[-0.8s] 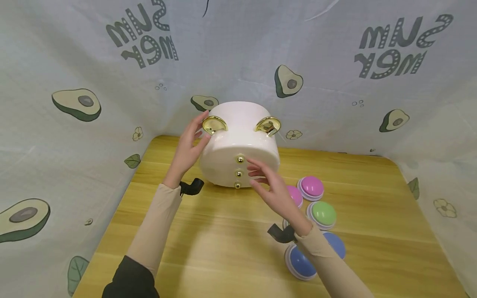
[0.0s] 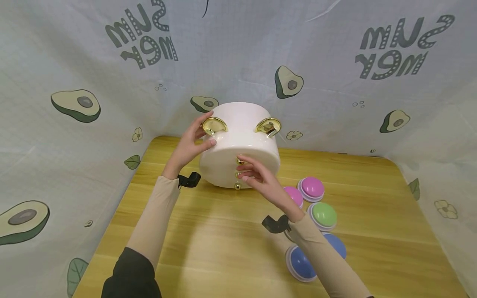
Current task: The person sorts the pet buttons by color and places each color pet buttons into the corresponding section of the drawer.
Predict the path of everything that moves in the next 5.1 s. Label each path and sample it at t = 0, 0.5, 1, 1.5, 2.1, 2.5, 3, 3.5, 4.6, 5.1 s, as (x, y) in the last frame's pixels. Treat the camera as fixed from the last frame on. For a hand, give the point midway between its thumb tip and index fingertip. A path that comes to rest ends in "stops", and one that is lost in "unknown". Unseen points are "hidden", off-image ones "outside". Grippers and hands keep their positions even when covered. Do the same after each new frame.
white arched top drawer with gold knob: (240, 158) (239, 158) (240, 161) (239, 169) (239, 173) stops
right hand: (248, 167) (246, 167) (246, 169) (245, 189) (245, 201) (246, 205) (245, 210) (243, 213) (310, 248) (305, 255)

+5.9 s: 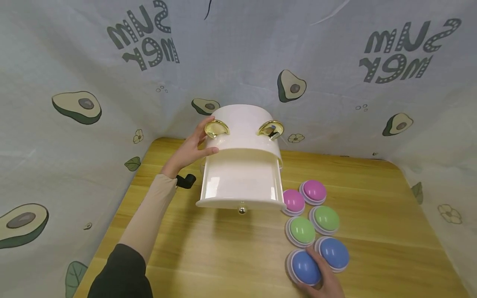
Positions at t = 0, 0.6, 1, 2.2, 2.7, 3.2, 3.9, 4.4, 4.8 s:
blue pet button: (304, 267) (314, 239) (317, 208) (242, 172) (221, 173) (220, 176) (223, 183) stops
right hand: (310, 269) (322, 239) (328, 210) (247, 172) (225, 173) (223, 175) (232, 171) (263, 158) (300, 166)

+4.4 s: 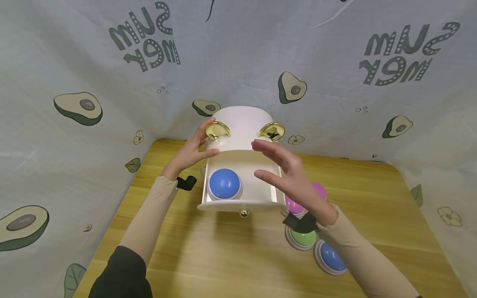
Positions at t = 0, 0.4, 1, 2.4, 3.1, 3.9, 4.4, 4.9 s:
blue pet button: (330, 257) (330, 257) (330, 257) (333, 255) (333, 256) (351, 224) (342, 194) (315, 170)
right hand: (264, 159) (301, 168) (358, 203) (346, 253) (345, 255) (366, 224) (357, 196) (328, 170)

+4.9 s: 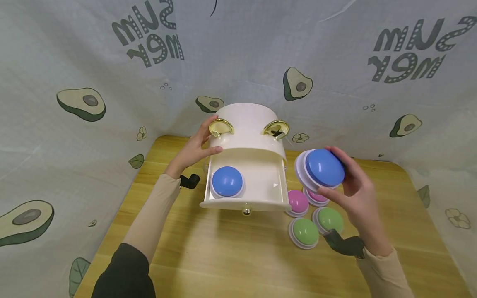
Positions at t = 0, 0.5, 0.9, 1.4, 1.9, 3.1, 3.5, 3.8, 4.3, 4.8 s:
blue pet button: (321, 170) (286, 169) (272, 175) (270, 178) (266, 181) stops
right hand: (334, 170) (296, 167) (281, 172) (277, 176) (278, 175) (279, 219) (266, 234) (259, 227) (256, 218) (255, 202)

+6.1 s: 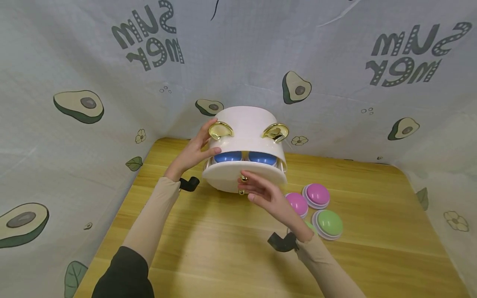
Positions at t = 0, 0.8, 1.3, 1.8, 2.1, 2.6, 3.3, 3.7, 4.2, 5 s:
white rectangular middle drawer with gold knob: hidden (243, 179) (243, 179) (243, 179) (243, 179) (243, 180) (243, 181) (244, 184) (243, 189) (243, 195)
right hand: (253, 184) (253, 173) (255, 177) (256, 187) (253, 186) (251, 185) (250, 192) (250, 199) (250, 211) (252, 228)

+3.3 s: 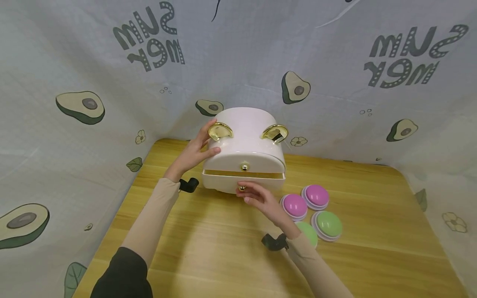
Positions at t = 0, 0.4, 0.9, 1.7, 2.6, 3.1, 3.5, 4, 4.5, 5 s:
white rectangular middle drawer with gold knob: (243, 181) (243, 184) (243, 189) (243, 195) stops
right hand: (249, 192) (250, 199) (249, 211) (251, 227) (250, 232) (251, 233) (270, 232) (333, 215) (323, 232) (318, 235)

